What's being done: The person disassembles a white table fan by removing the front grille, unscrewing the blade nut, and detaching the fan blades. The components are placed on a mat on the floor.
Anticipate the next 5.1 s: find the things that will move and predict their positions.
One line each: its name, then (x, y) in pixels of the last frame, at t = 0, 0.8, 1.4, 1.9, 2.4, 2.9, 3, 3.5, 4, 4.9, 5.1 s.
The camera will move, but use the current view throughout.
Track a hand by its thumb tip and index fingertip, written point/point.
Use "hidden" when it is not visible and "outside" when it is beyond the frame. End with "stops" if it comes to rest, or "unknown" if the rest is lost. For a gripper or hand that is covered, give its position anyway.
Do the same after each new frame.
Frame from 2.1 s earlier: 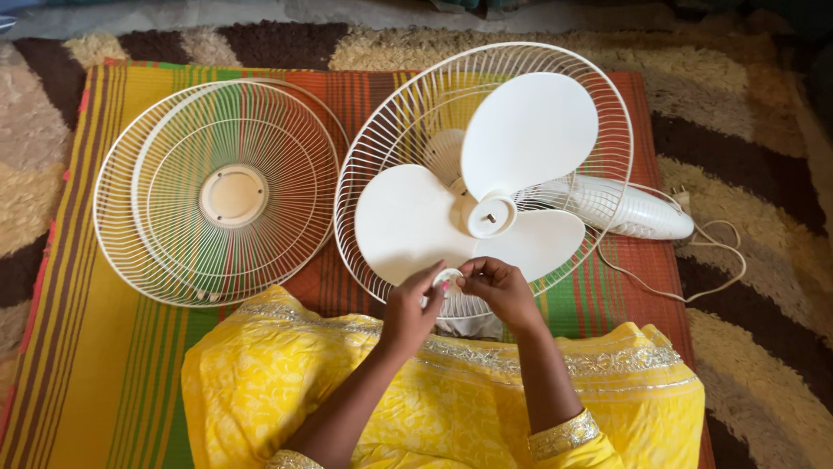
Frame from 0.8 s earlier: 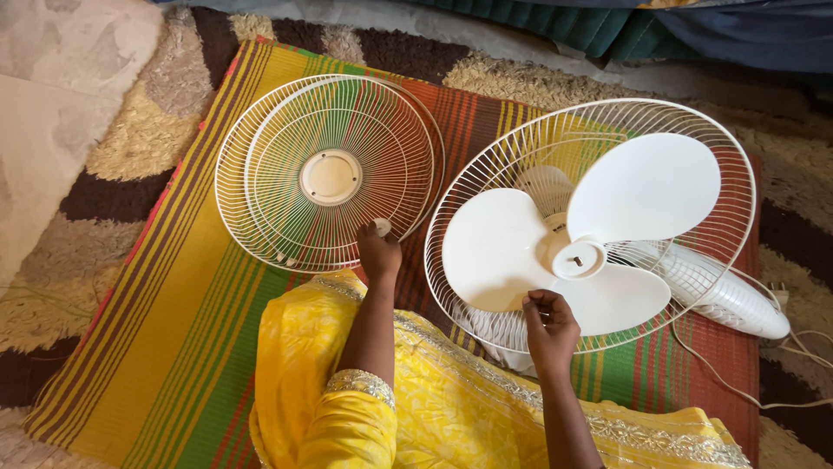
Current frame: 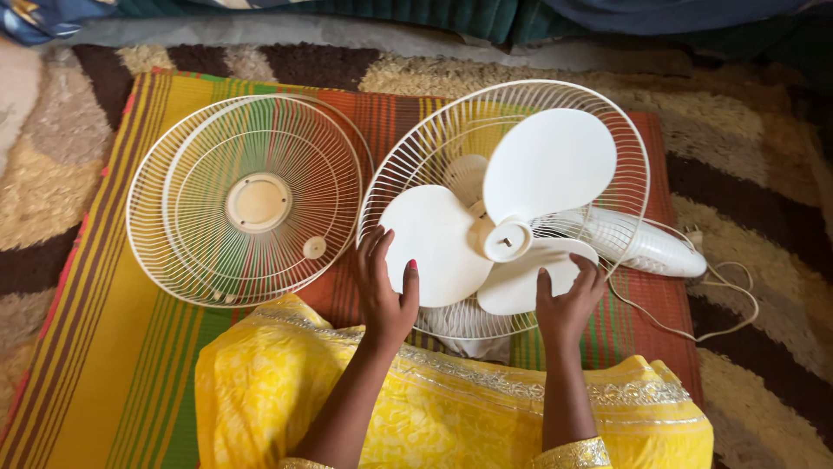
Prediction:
white three-blade fan propeller: (506, 241) (506, 241) (514, 250) (511, 249) (509, 250) (517, 252) (515, 253) (518, 252) (511, 261) (301, 184) (224, 154)
left hand: (409, 263)/(384, 232) (398, 257)/(380, 226) (402, 258)/(385, 241) (401, 261)/(389, 248) (397, 259)/(384, 245) (400, 259)/(386, 245) (400, 259)/(386, 244) (400, 261)/(390, 244) (392, 256)/(386, 249) (168, 263)/(174, 244) (157, 273)/(171, 258)
right hand: (544, 274)/(575, 257) (585, 276)/(593, 268) (613, 277)/(609, 276) (609, 283)/(608, 278) (603, 279)/(603, 274) (485, 262)/(550, 231) (483, 260)/(543, 231) (489, 260)/(543, 239) (482, 269)/(537, 245) (440, 275)/(442, 259) (376, 287)/(376, 274)

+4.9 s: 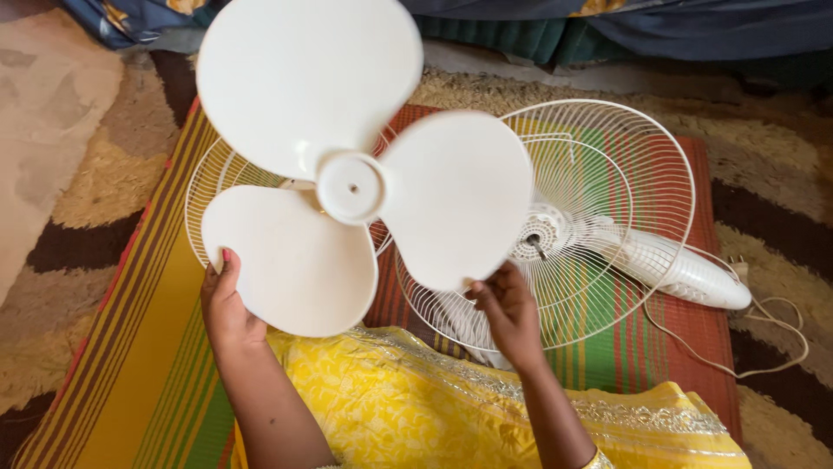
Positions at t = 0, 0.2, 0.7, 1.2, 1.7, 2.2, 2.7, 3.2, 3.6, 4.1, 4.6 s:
white three-blade fan propeller: (351, 188) (283, 156) (279, 191) (295, 193) (298, 194) (300, 194) (312, 188) stops
left hand: (229, 251)/(233, 236) (215, 261)/(227, 249) (279, 260)/(278, 255) (310, 262)/(305, 256) (302, 255)/(315, 245) (287, 249)/(302, 240) (460, 263)/(452, 239) (517, 274)/(535, 211) (522, 270)/(531, 218) (522, 274)/(527, 222) (520, 266)/(526, 224)
right hand: (477, 285)/(480, 269) (414, 291)/(415, 278) (342, 246)/(347, 234) (357, 239)/(364, 228) (343, 277)/(367, 235) (422, 327)/(420, 285) (515, 272)/(570, 233) (517, 263)/(561, 221) stops

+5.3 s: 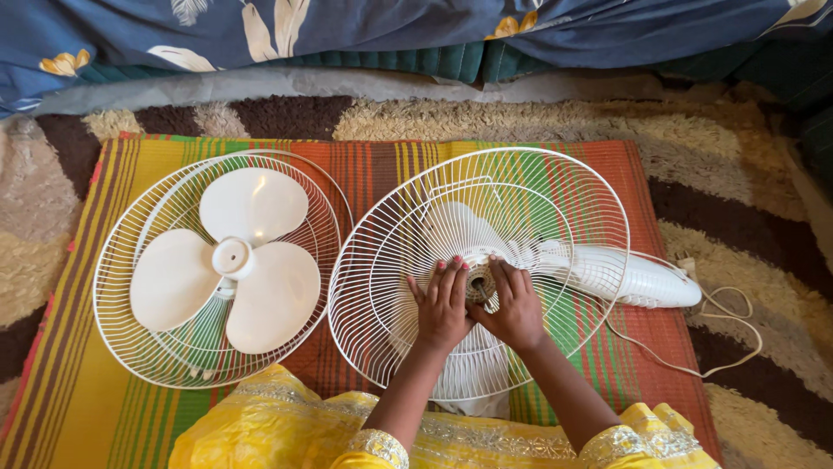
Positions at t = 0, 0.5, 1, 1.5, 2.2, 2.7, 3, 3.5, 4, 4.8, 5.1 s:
left hand: (479, 294)/(464, 265) (481, 297)/(463, 267) (475, 300)/(463, 267) (453, 301)/(463, 254) (366, 279)/(356, 256) (373, 289)/(364, 267) (375, 304)/(364, 286) (370, 308)/(343, 281) (408, 312)/(414, 261) (401, 297)/(427, 250) (441, 317)/(448, 256)
right hand: (470, 303)/(494, 258) (470, 303)/(492, 257) (471, 302)/(489, 258) (459, 291)/(500, 254) (449, 275)/(504, 256) (456, 270)/(508, 258) (456, 273)/(508, 262) (450, 281)/(504, 259) (503, 260)/(505, 260) (451, 290)/(501, 256) (454, 290)/(506, 253)

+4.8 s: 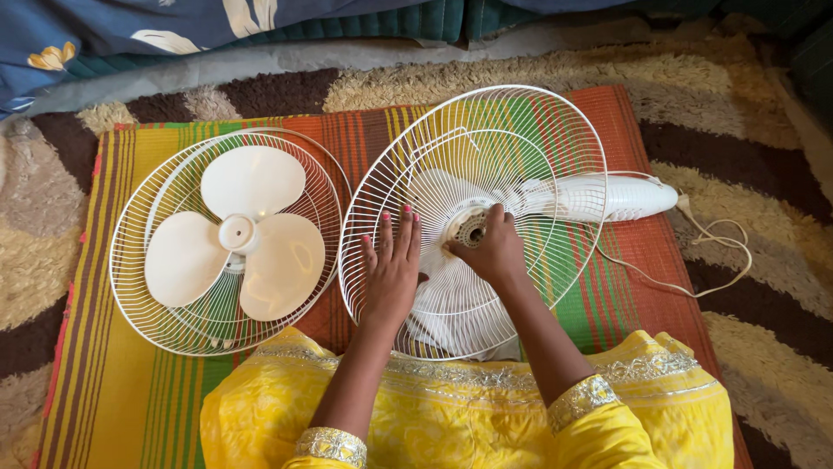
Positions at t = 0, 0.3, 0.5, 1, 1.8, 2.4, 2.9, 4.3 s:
left hand: (397, 261)/(418, 211) (439, 277)/(440, 216) (432, 235)/(472, 198) (476, 270)/(472, 208) (452, 261)/(476, 196) (459, 256)/(474, 214) (456, 246)/(469, 220) (460, 252)/(470, 218)
right hand: (446, 250)/(493, 212) (449, 250)/(498, 209) (450, 253)/(498, 211) (470, 262)/(489, 206) (465, 262)/(492, 207) (469, 264)/(488, 214) stops

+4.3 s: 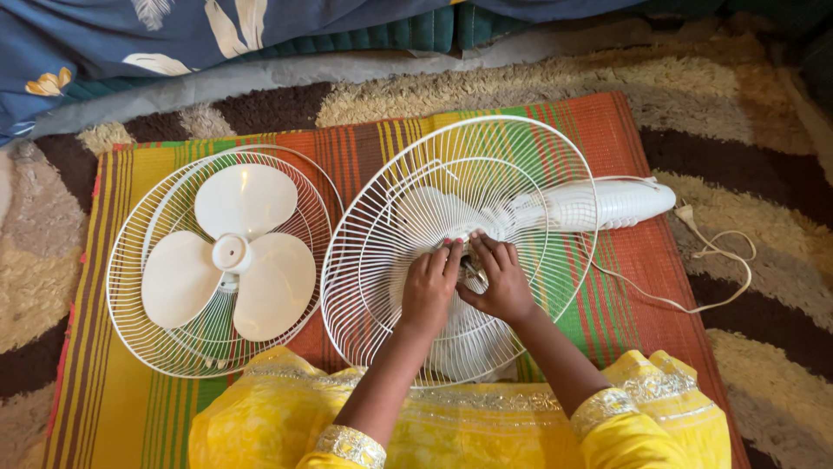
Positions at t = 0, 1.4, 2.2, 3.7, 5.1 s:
white fan body with rear grille: (466, 248) (472, 232) (466, 243) (435, 266) (434, 273)
left hand: (448, 274)/(456, 240) (349, 275)/(355, 258) (351, 282)/(341, 258) (459, 264)/(405, 255) (459, 281)/(436, 264)
right hand: (460, 285)/(474, 235) (449, 237)/(492, 223) (521, 264)/(592, 238) (512, 373)/(512, 369) (558, 218)/(544, 194)

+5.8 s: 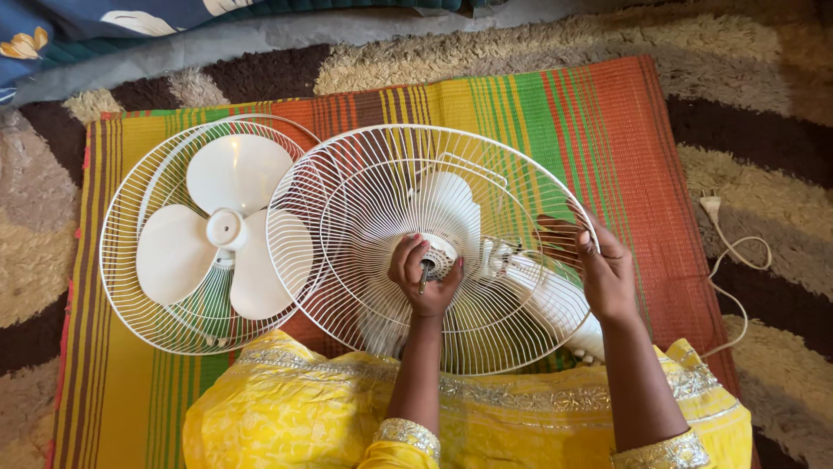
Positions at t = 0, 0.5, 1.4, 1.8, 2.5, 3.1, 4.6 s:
left hand: (460, 256)/(426, 244) (456, 248)/(421, 239) (446, 279)/(416, 234) (422, 284)/(390, 243) (399, 284)/(391, 236) (327, 235)/(266, 212) (430, 291)/(408, 239)
right hand: (582, 235)/(574, 208) (578, 242)/(570, 217) (521, 272)/(544, 256) (425, 284)/(409, 235) (415, 286)/(427, 241) (414, 284)/(433, 242) (437, 293)/(446, 239)

